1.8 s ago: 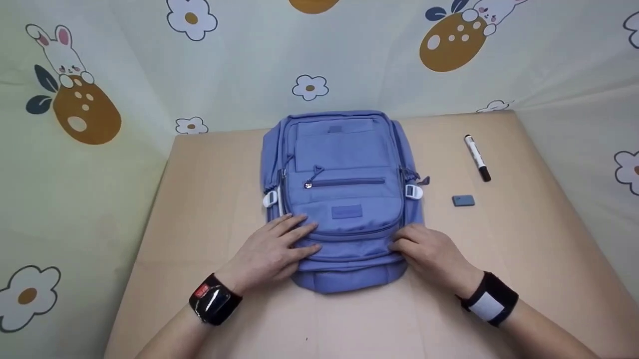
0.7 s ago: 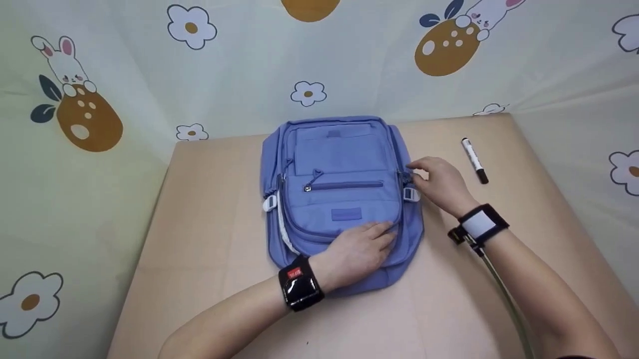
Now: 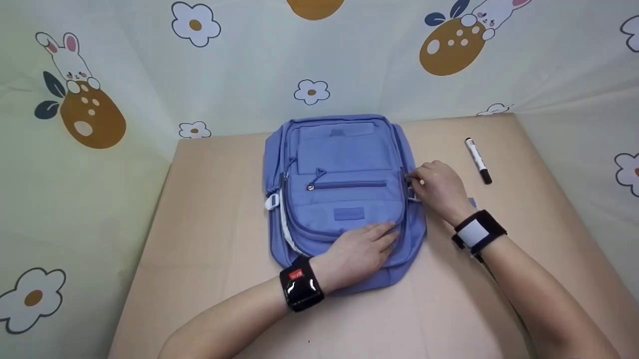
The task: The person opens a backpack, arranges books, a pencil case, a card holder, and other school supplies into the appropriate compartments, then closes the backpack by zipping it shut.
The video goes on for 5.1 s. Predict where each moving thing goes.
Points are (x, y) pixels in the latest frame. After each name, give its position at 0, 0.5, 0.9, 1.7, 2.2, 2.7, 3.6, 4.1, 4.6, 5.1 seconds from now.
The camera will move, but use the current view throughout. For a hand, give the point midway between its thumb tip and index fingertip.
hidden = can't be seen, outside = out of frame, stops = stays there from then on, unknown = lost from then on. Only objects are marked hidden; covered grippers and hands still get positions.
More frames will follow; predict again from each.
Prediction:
left hand: (387, 249) (388, 252) (381, 254) (364, 258) (365, 258) (334, 258) (332, 253) (331, 255) (308, 250) (309, 248)
right hand: (406, 180) (410, 208) (408, 206) (414, 221) (412, 241) (411, 239) (400, 265) (386, 269) (386, 270) (346, 273)

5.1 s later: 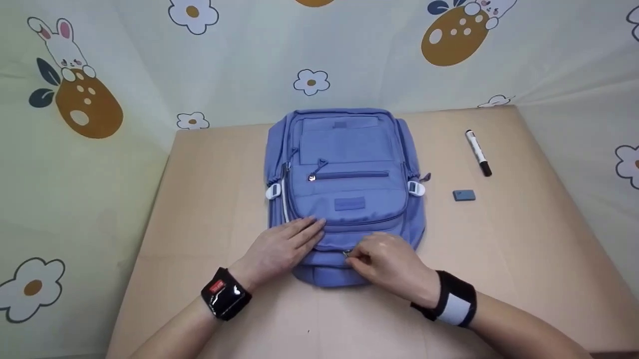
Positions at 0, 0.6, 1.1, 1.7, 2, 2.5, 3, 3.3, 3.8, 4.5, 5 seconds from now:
left hand: (309, 239) (307, 239) (306, 239) (321, 250) (341, 263) (327, 260) (297, 259) (285, 256) (288, 257) (280, 244) (266, 225)
right hand: (346, 264) (376, 242) (385, 244) (384, 240) (384, 240) (384, 239) (385, 239) (385, 240) (357, 250) (342, 243) (338, 246)

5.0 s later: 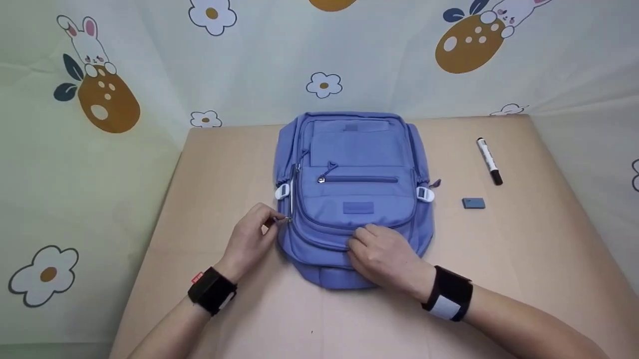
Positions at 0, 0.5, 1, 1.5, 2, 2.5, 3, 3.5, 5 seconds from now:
left hand: (275, 224) (275, 225) (276, 203) (277, 175) (279, 169) (277, 164) (270, 165) (294, 166) (289, 175)
right hand: (345, 249) (326, 248) (330, 248) (329, 249) (329, 249) (331, 248) (330, 248) (327, 235) unknown

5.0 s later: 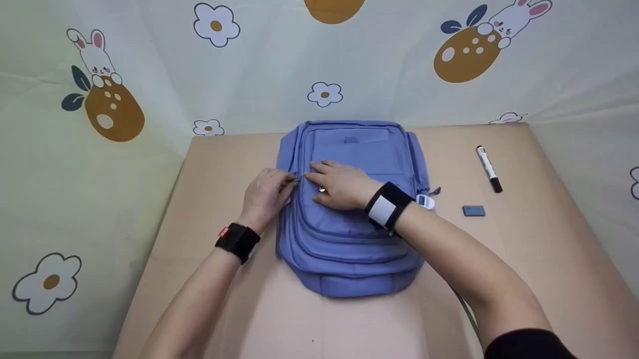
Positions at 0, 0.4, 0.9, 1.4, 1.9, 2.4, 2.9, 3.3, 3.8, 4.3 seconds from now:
left hand: (290, 183) (289, 200) (291, 210) (291, 212) (289, 214) (301, 238) (300, 236) (301, 239) (329, 247) (348, 246)

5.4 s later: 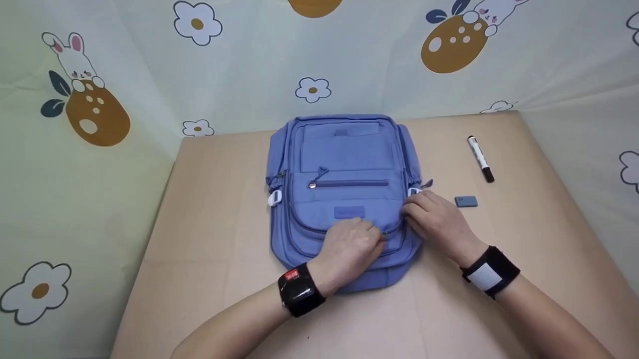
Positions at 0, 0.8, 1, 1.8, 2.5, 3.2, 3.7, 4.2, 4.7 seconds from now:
left hand: (376, 244) (329, 234) (329, 234) (329, 236) (361, 229) (358, 229) (362, 232) (332, 231) (324, 224)
right hand: (400, 215) (403, 215) (396, 227) (410, 224) (407, 224) (409, 186) (406, 175) (384, 226) (389, 212)

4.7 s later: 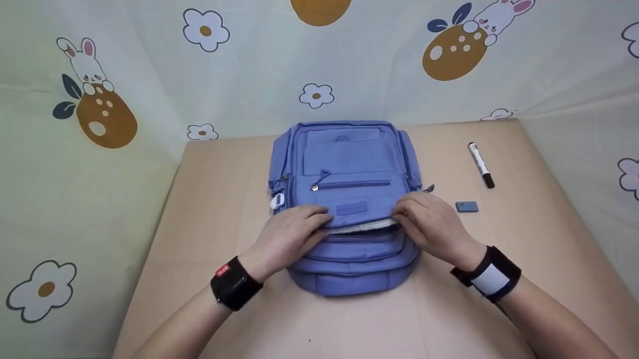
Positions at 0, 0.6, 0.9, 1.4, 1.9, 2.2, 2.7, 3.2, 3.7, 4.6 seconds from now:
small blue eraser: (466, 206) (466, 206) (466, 206) (464, 206) (464, 207) (463, 207) (391, 207) (339, 201) stops
left hand: (326, 226) (319, 167) (318, 160) stops
right hand: (391, 215) (408, 174) (446, 181) (460, 206) (459, 209) (459, 208) (393, 204) (341, 203) (343, 212) (482, 166)

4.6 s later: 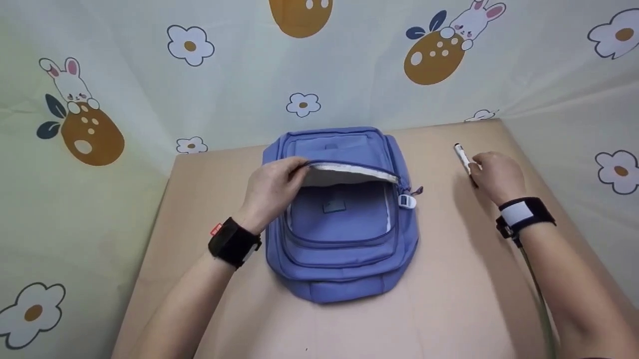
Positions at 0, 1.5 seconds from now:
white marker with black cap: (466, 165) (441, 136)
right hand: (467, 166) (444, 148)

